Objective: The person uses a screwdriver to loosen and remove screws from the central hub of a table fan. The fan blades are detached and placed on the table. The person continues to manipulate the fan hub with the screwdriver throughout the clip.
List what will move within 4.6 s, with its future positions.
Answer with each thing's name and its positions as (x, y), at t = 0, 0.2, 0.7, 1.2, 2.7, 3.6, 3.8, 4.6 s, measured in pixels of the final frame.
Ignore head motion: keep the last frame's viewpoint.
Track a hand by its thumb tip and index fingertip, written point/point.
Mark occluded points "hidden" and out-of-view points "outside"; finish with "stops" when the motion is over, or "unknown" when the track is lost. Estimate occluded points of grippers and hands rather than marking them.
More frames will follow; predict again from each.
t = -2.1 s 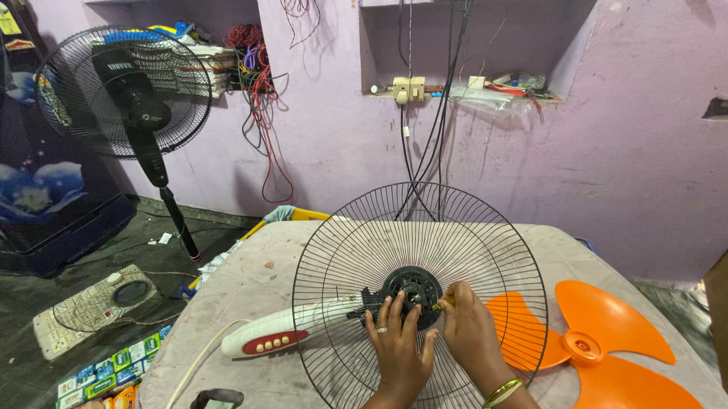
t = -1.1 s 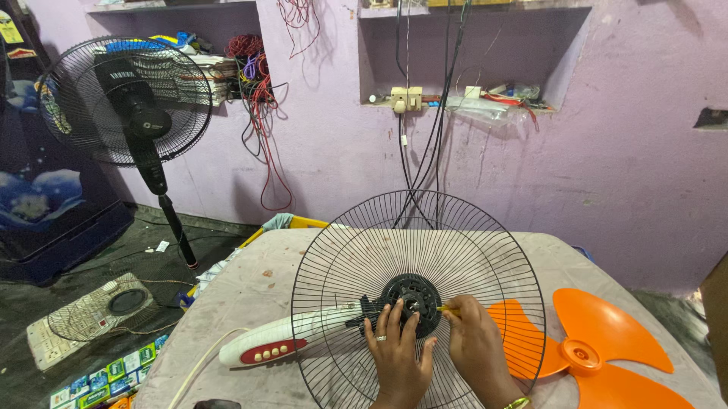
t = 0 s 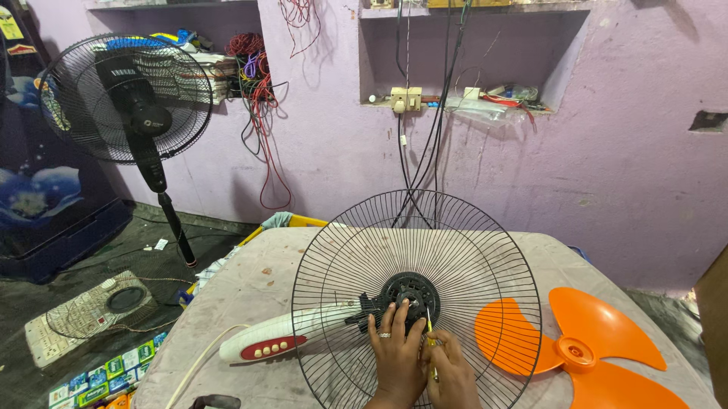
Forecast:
yellow-handled screwdriver: (431, 341) (434, 344) (435, 343) (434, 341) (426, 311) (419, 309) (421, 301) (467, 330)
left hand: (430, 342)/(421, 321) (431, 343)/(423, 323) (433, 342)/(424, 323) (431, 342)/(416, 314) (428, 341)/(404, 314) stops
right hand: (431, 366)/(428, 357) (430, 365)/(428, 356) (430, 366)/(430, 360) (432, 361)/(431, 353) (429, 316)/(433, 306) (424, 315)/(422, 304) (428, 300)/(429, 292) (481, 326)/(484, 324)

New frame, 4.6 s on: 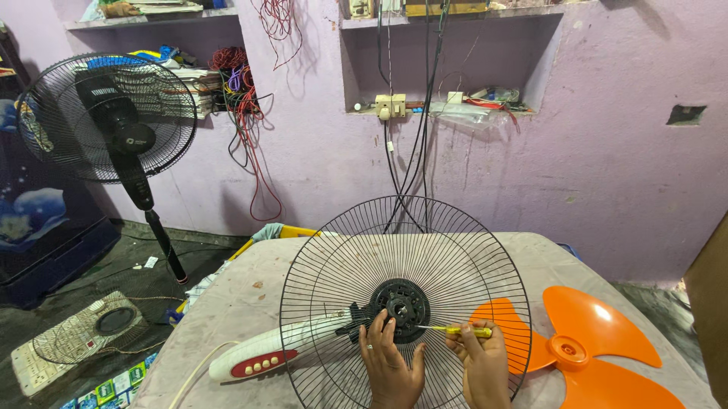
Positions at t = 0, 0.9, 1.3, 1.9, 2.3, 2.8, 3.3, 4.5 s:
yellow-handled screwdriver: (455, 331) (447, 346) (457, 341) (428, 356) (454, 336) (451, 337) (449, 340) (446, 333)
right hand: (469, 326)/(472, 324) (453, 342)/(460, 341) (460, 348)/(474, 351) (432, 371)/(440, 368) (452, 344)/(458, 335) (448, 341)/(451, 330) (446, 346)/(449, 333) (442, 342)/(446, 332)

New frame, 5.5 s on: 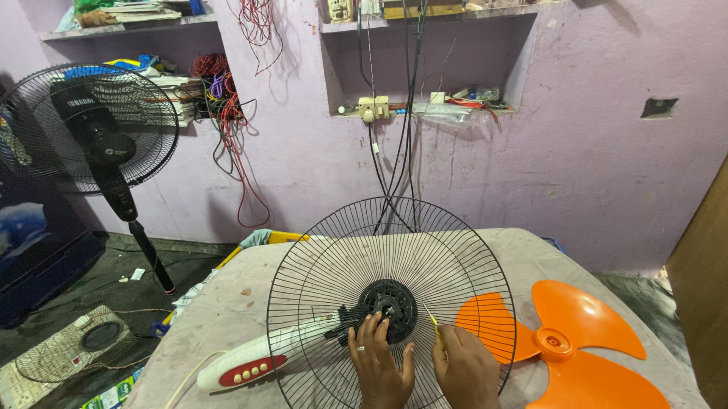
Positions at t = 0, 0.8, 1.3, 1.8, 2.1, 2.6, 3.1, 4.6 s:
yellow-handled screwdriver: (435, 324) (429, 343) (419, 332) (419, 331) (419, 335) (421, 333) (420, 333) (425, 352)
left hand: (410, 345)/(385, 320) (409, 344)/(387, 319) (413, 338)/(404, 323) stops
right hand: (436, 338)/(441, 326) (418, 369)/(420, 333) (410, 354)/(407, 339) (417, 348)/(416, 334) (419, 347)/(418, 335) (421, 347)/(421, 337) (420, 349)/(419, 338) (428, 358)/(422, 340)

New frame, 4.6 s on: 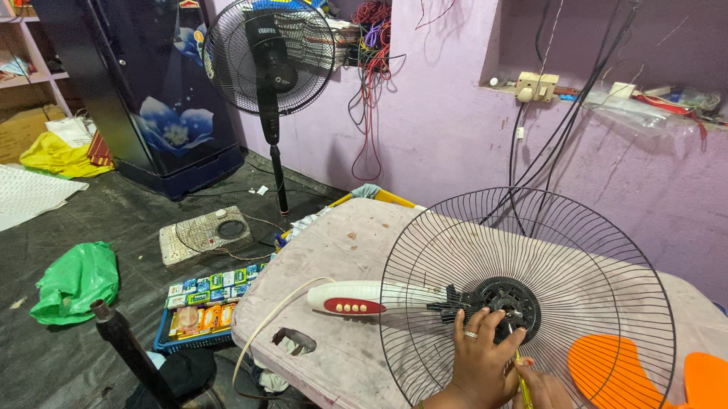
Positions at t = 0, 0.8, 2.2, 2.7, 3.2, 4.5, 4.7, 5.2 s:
yellow-handled screwdriver: (521, 373) (518, 371) (520, 372) (529, 379) (546, 340) (540, 329) (572, 330) (555, 341)
left hand: (531, 362)/(522, 334) (533, 363)/(522, 334) (526, 357)/(520, 332) (521, 357)/(505, 325) (520, 363)/(508, 334) (518, 363)/(506, 335) (509, 357)/(498, 328) (505, 347)/(476, 303)
right hand: (522, 380)/(522, 358) (522, 391)/(519, 367) (520, 389)/(517, 365) (526, 383)/(531, 368) (540, 342)/(539, 326) (532, 330)/(531, 327) (560, 323)/(562, 316) (539, 336)/(543, 326)

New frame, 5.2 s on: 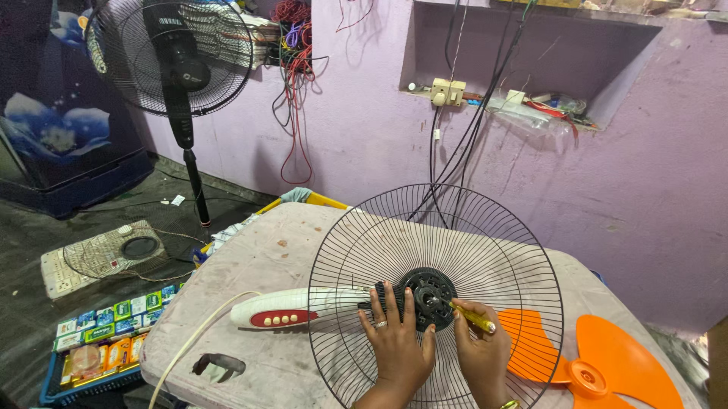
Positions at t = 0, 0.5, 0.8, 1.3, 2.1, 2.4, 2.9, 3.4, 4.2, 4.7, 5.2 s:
yellow-handled screwdriver: (470, 316) (454, 307) (470, 313) (455, 327) (427, 343) (429, 344) (430, 342) (432, 334) (466, 398) (476, 388) (477, 348)
left hand: (431, 328)/(404, 292) (432, 328)/(405, 291) (432, 327)/(406, 292) (432, 328)/(405, 291) (420, 327)/(406, 290) (421, 331)/(404, 291) (423, 329)/(405, 292) (426, 330)/(405, 291) (426, 324)/(398, 275) (425, 362)/(395, 304) (400, 319)/(386, 287)
right hand: (457, 313)/(460, 304) (446, 307)/(447, 297) (456, 311)/(458, 306) (438, 319)/(448, 319) (419, 339)/(425, 334) (421, 341)/(426, 331) (422, 339)/(426, 327) (423, 331)/(430, 319) (466, 368)/(475, 366) (471, 375)/(481, 378) (459, 340)/(465, 337)

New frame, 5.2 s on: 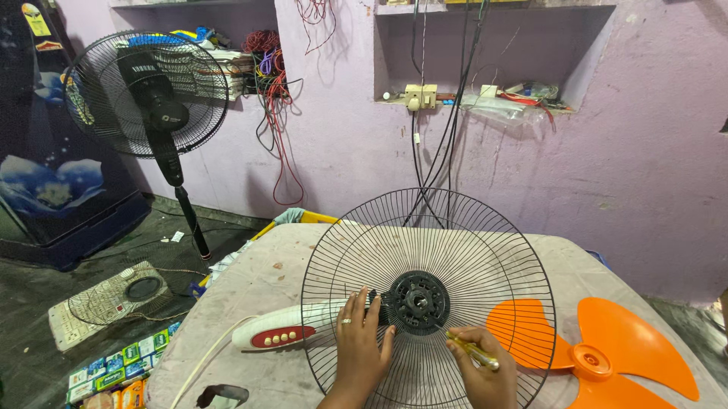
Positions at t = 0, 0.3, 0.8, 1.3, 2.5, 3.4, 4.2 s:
yellow-handled screwdriver: (470, 349) (453, 350) (473, 335) (460, 341) (450, 329) (434, 319) (432, 327)
left hand: (392, 329)/(375, 298) (400, 335)/(376, 298) (398, 327)/(374, 297) (417, 337)/(394, 306) (416, 342)/(411, 333) stops
right hand: (451, 343)/(457, 339) (441, 347)/(444, 341) (460, 332)/(457, 329) (446, 337)/(453, 329) (434, 328)/(439, 324) (427, 325)/(425, 316) (426, 332)/(424, 323)

